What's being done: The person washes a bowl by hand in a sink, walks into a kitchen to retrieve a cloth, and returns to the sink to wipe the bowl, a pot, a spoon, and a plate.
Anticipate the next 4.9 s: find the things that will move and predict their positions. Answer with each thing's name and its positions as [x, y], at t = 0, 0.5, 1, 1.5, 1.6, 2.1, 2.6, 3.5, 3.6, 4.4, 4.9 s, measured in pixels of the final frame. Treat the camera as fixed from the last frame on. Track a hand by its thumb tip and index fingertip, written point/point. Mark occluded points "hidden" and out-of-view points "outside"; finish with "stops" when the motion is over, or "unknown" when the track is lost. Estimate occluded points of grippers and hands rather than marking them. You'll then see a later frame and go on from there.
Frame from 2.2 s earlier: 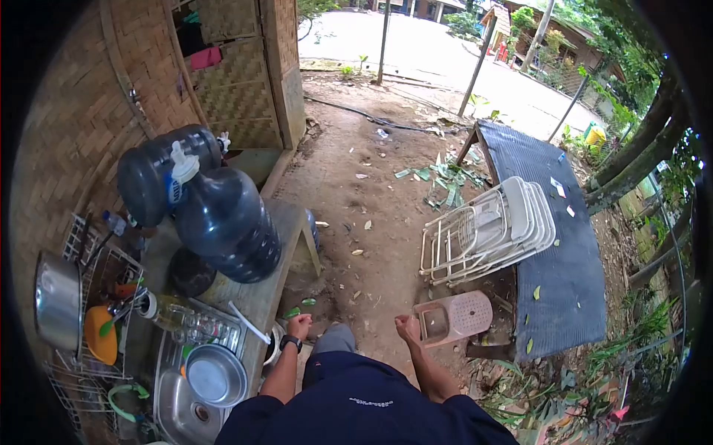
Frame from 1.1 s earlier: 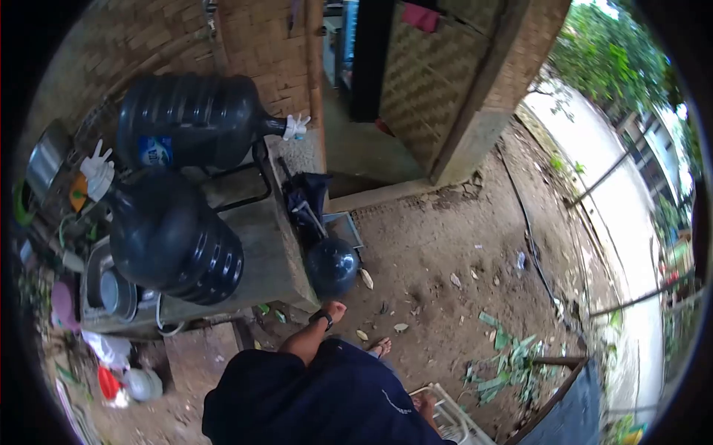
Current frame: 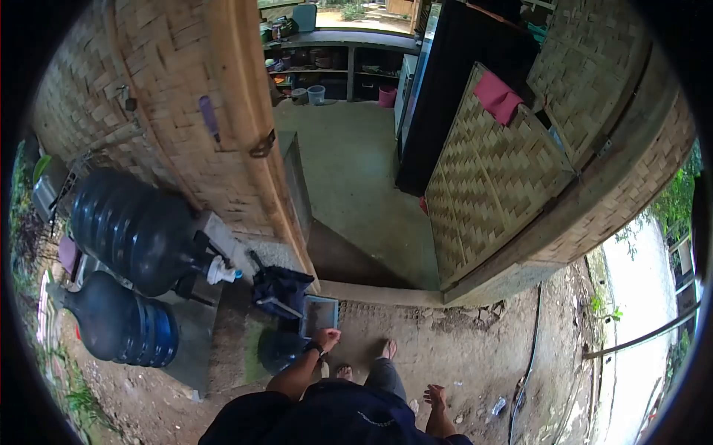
left hand: [339, 334]/[340, 334] [350, 292]/[348, 293] [351, 279]/[347, 282] [345, 207]/[344, 210] [343, 206]/[343, 209] [344, 187]/[345, 190] [328, 162]/[331, 164] [293, 106]/[295, 108] [290, 99]/[291, 101] [277, 65]/[277, 67] [271, 52]/[269, 53]
right hand: [428, 384]/[427, 385] [446, 299]/[445, 298] [438, 249]/[436, 250] [403, 179]/[402, 181] [407, 180]/[406, 182] [405, 166]/[404, 166] [364, 125]/[365, 127] [323, 91]/[323, 92] [312, 83]/[312, 85] [290, 62]/[289, 64] [279, 49]/[280, 48]

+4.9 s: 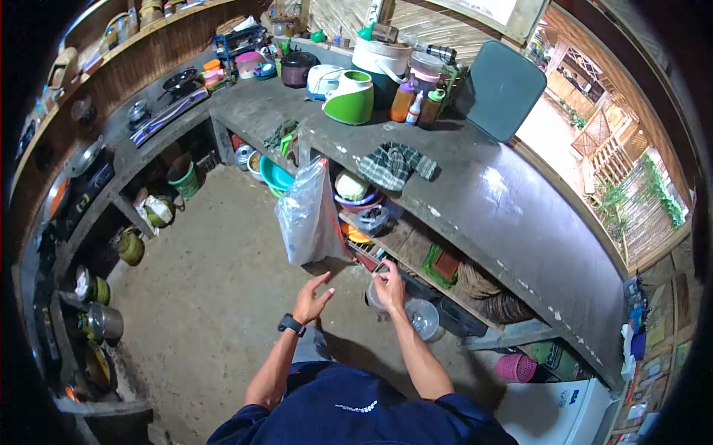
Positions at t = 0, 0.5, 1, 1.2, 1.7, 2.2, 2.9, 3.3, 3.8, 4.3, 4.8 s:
dark green plaid cloth: [394, 165] [395, 161] [406, 167] [414, 200] [458, 391] outside outside hidden hidden hidden hidden
left hand: [333, 292]/[328, 273] [368, 170]/[370, 154] [400, 149]/[406, 164] [420, 178]/[411, 195] [457, 398]/[457, 404] outside unknown
right hand: [375, 275]/[384, 261] [399, 155]/[414, 145] [406, 158]/[410, 158] [421, 192]/[425, 192] [462, 410]/[472, 401] outside unknown

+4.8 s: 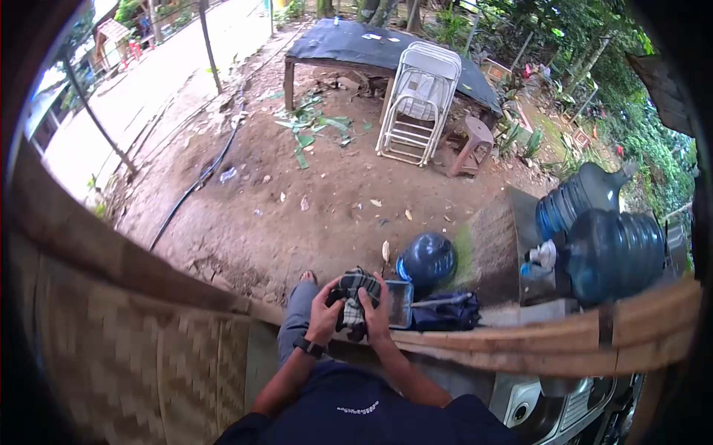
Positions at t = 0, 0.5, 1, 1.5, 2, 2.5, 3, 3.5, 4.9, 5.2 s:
dark green plaid cloth: [354, 299] [374, 137] [435, 108] [491, 115] [534, 133] [571, 165] [595, 199] [599, 223] [644, 223] [645, 229]
grey basin bowl: hidden hidden hidden [597, 242] [597, 242] [597, 242] [597, 242] [597, 242] [638, 233] [637, 225]
left hand: [346, 299]/[344, 279] [367, 133]/[368, 130] [431, 99]/[433, 113] [485, 109]/[484, 113] [527, 132]/[530, 136] [569, 161]/[569, 166] [595, 195]/[594, 200] [611, 231]/[608, 236] [642, 226]/[636, 227] [643, 223]/[638, 227]
right hand: [362, 290]/[374, 276] [383, 130]/[383, 132] [452, 101]/[440, 106] [503, 111]/[500, 114] [537, 125]/[539, 130] [573, 161]/[574, 166] [596, 197]/[594, 204] [601, 221]/[598, 227] [641, 218]/[644, 223] [643, 225]/[645, 230]

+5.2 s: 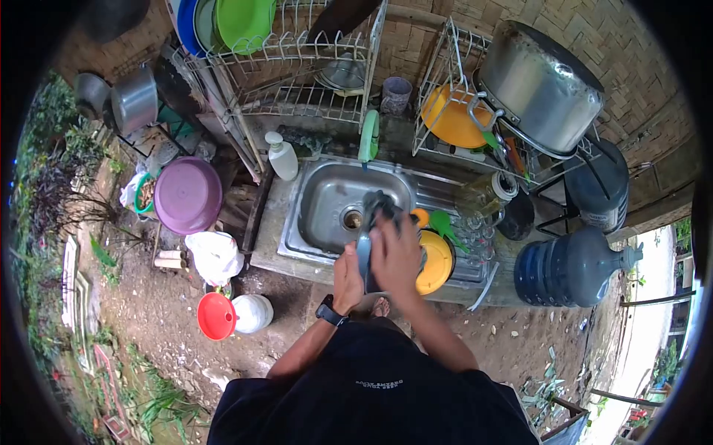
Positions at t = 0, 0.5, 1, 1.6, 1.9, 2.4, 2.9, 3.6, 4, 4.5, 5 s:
dark green plaid cloth: [385, 218] [381, 208] [409, 207] [397, 224] [389, 238] [374, 220] [420, 222] [427, 204] [423, 266] [361, 245] [352, 247]
grey basin bowl: [373, 250] [371, 248] [370, 243] [352, 231] [356, 226] [365, 253] [382, 243] [364, 227] [364, 259] [397, 253] [395, 251]
left hand: [348, 244]/[365, 242] [347, 248]/[356, 258] [324, 233]/[347, 233] [304, 244]/[331, 234] [311, 245]/[339, 234] [347, 244]/[352, 269] [337, 261]/[336, 280] [305, 242]/[336, 230] [299, 229]/[328, 231] [355, 272]/[351, 240] [345, 259]/[342, 240]
right hand: [377, 234]/[381, 214] [374, 225]/[377, 209] [413, 208]/[411, 195] [390, 246]/[396, 224] [375, 262]/[394, 235] [365, 237]/[371, 211] [429, 198]/[415, 198] [435, 215]/[431, 206] [427, 261]/[429, 259] [362, 272]/[362, 241] [365, 256]/[358, 237]

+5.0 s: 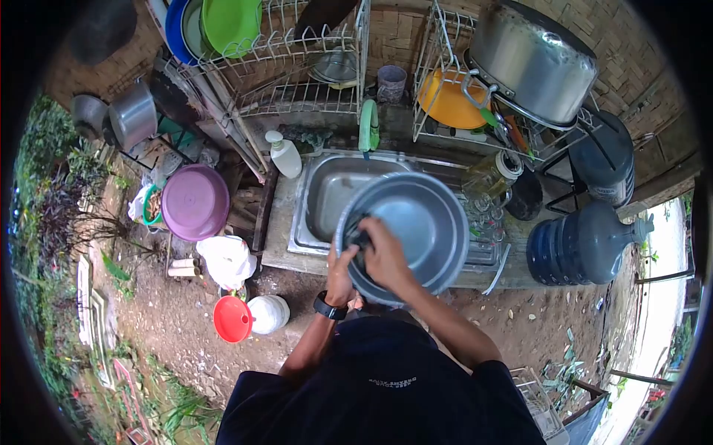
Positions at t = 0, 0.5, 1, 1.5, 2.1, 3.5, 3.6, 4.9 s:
dark green plaid cloth: [358, 236] [343, 258] [394, 236] [413, 208] [426, 204] [375, 234] [377, 250] [392, 247]
grey basin bowl: [402, 237] [361, 217] [367, 234] [367, 227] [393, 219] [396, 221] [380, 220] [371, 200]
left hand: [352, 249]/[349, 230] [315, 251]/[311, 232] [320, 242]/[323, 228] [318, 246]/[299, 220] [363, 259]/[357, 247] [368, 267]/[366, 252] [355, 262]/[353, 248] [364, 251]/[359, 240]
right hand: [372, 243]/[363, 224] [358, 280]/[350, 263] [404, 260]/[394, 254] [419, 221]/[415, 207] [427, 221]/[427, 215] [371, 242]/[369, 205] [386, 270]/[369, 247] [410, 235]/[427, 226]

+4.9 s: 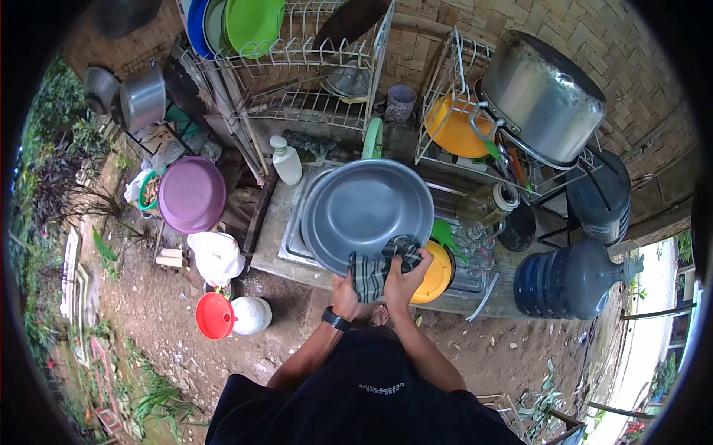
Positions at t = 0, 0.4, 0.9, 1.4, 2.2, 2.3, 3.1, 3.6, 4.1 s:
dark green plaid cloth: [382, 267] [408, 255] [420, 293] [470, 303] [495, 243] [497, 237] [497, 204] [489, 183] [497, 185]
grey basin bowl: [367, 218] [364, 203] [360, 242] [447, 228] [494, 179] [495, 176] [489, 158] [484, 147] [485, 141]
left hand: [354, 267]/[351, 256] [305, 232]/[299, 217] [297, 234]/[311, 220] [386, 208]/[391, 192] [438, 169]/[434, 155] [441, 166]/[434, 151] [463, 149]/[442, 131] [465, 134]/[444, 117] [470, 146]/[439, 128]
right hand: [401, 257]/[418, 250] [423, 253]/[444, 239] [432, 271]/[432, 245] [486, 283]/[490, 271] [510, 223]/[514, 214] [511, 217]/[516, 206] [507, 185]/[513, 174] [503, 158]/[513, 153] [514, 163]/[523, 161]

